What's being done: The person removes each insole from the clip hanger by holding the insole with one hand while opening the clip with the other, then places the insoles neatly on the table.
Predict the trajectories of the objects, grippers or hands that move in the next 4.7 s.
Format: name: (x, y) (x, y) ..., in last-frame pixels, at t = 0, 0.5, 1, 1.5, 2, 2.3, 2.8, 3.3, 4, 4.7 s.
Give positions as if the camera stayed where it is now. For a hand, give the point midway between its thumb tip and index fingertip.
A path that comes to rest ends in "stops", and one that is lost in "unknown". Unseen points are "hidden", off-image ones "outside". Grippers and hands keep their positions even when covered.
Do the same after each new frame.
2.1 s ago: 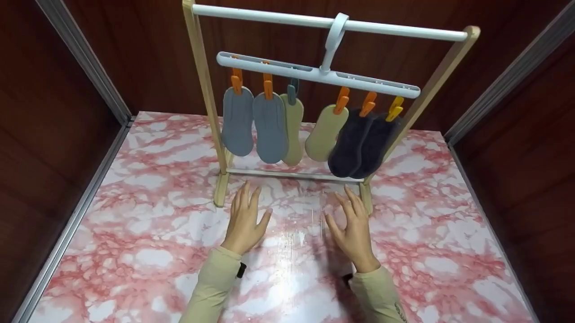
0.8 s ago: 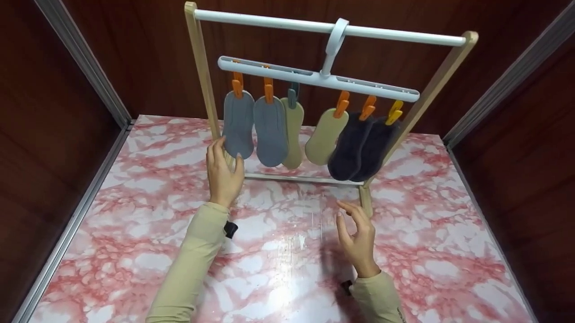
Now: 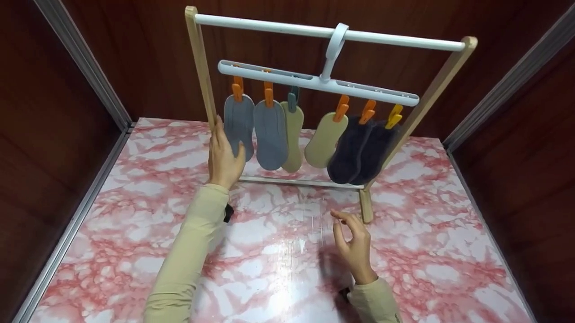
blue-gray insole: (239, 128) (243, 134) (243, 137) (243, 140) (245, 144) (245, 145) (246, 148) stops
left hand: (234, 126) (235, 131) (235, 139) (235, 140) (237, 143) (237, 144) (238, 146) stops
right hand: (338, 214) (335, 214) (327, 208) (309, 196) (300, 180) (294, 171) (283, 152) (274, 134) (263, 115) (253, 106)

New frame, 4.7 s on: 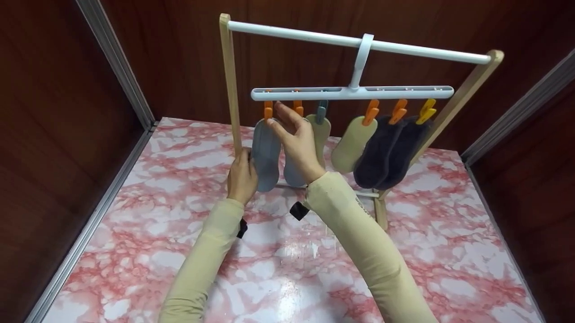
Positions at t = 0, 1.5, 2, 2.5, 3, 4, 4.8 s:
blue-gray insole: (266, 154) (266, 161) (267, 169) (260, 176) (251, 179) (228, 187) (238, 192)
white clip hanger with colored clips: (354, 92) (353, 90) (352, 89) (351, 88) (353, 92) (343, 87) (343, 87)
left hand: (259, 151) (257, 159) (258, 166) (253, 174) (245, 178) (221, 185) (231, 188)
right hand: (277, 110) (274, 107) (273, 107) (274, 105) (272, 102) (268, 96) (278, 105)

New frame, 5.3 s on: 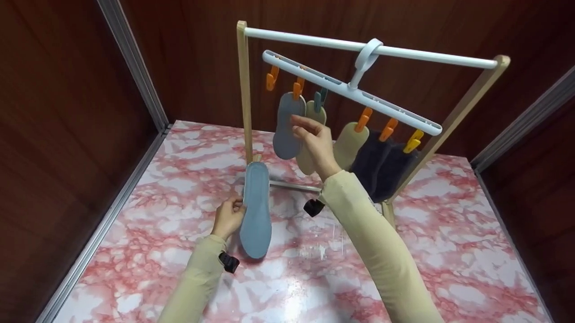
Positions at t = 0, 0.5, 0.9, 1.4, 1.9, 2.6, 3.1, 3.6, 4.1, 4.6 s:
blue-gray insole: (256, 210) (259, 224) (263, 232) (264, 236) (264, 237) (266, 242) stops
left hand: (249, 199) (253, 212) (257, 219) (258, 223) (259, 224) (257, 218) (261, 221) (272, 182) (278, 161) (286, 145)
right hand: (298, 120) (302, 125) (305, 127) (304, 127) (306, 126) (306, 122) (308, 122) (310, 120) stops

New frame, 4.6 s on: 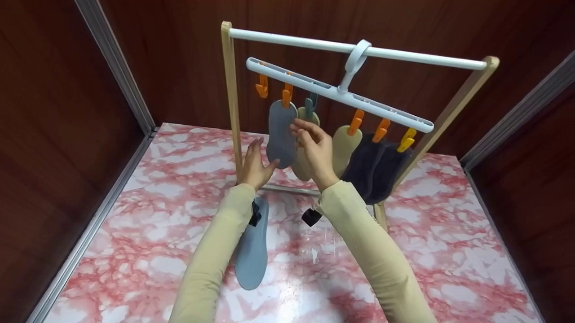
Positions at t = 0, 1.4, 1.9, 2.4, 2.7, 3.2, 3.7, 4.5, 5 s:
blue-gray insole: (281, 134) (286, 155) (285, 160) (285, 160) (286, 161) (288, 163) (289, 166) (284, 171) (274, 179)
left hand: (276, 146) (280, 163) (277, 165) (278, 169) (278, 170) (281, 171) (282, 174) (276, 182) (267, 191)
right hand: (302, 123) (302, 116) (300, 114) (299, 111) stops

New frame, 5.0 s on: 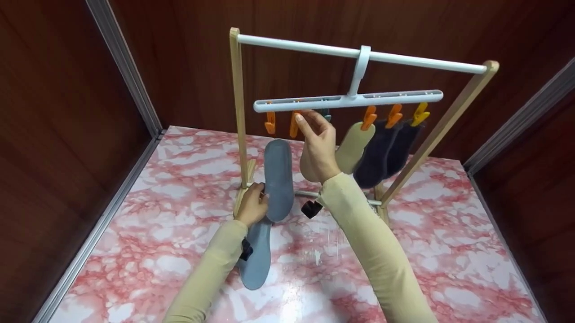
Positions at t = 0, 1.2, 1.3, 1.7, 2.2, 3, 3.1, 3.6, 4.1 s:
blue-gray insole: (279, 180) (257, 193) (256, 194) (256, 200) (257, 219) (257, 236) stops
left hand: (272, 192) (254, 201) (253, 201) (252, 207) (252, 220) (250, 235) stops
right hand: (303, 112) (298, 105) (297, 105) (299, 105) (301, 109) (307, 116) (307, 117) (308, 122) (313, 122)

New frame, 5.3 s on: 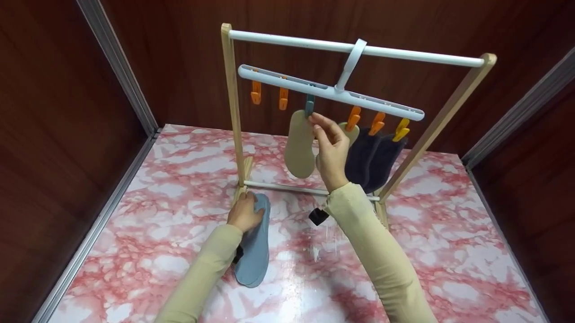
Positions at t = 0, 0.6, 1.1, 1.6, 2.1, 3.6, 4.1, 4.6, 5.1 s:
beige insole: (300, 144) (300, 144) (301, 145) (301, 145) (302, 148) (303, 157) (299, 171) (291, 177) (284, 184)
left hand: (265, 202) (281, 164) (293, 153) (296, 152) (294, 151) (293, 158) (294, 173) (290, 181) (285, 188)
right hand: (318, 118) (326, 117) (327, 114) (325, 114) (324, 115) (321, 105) (319, 105) stops

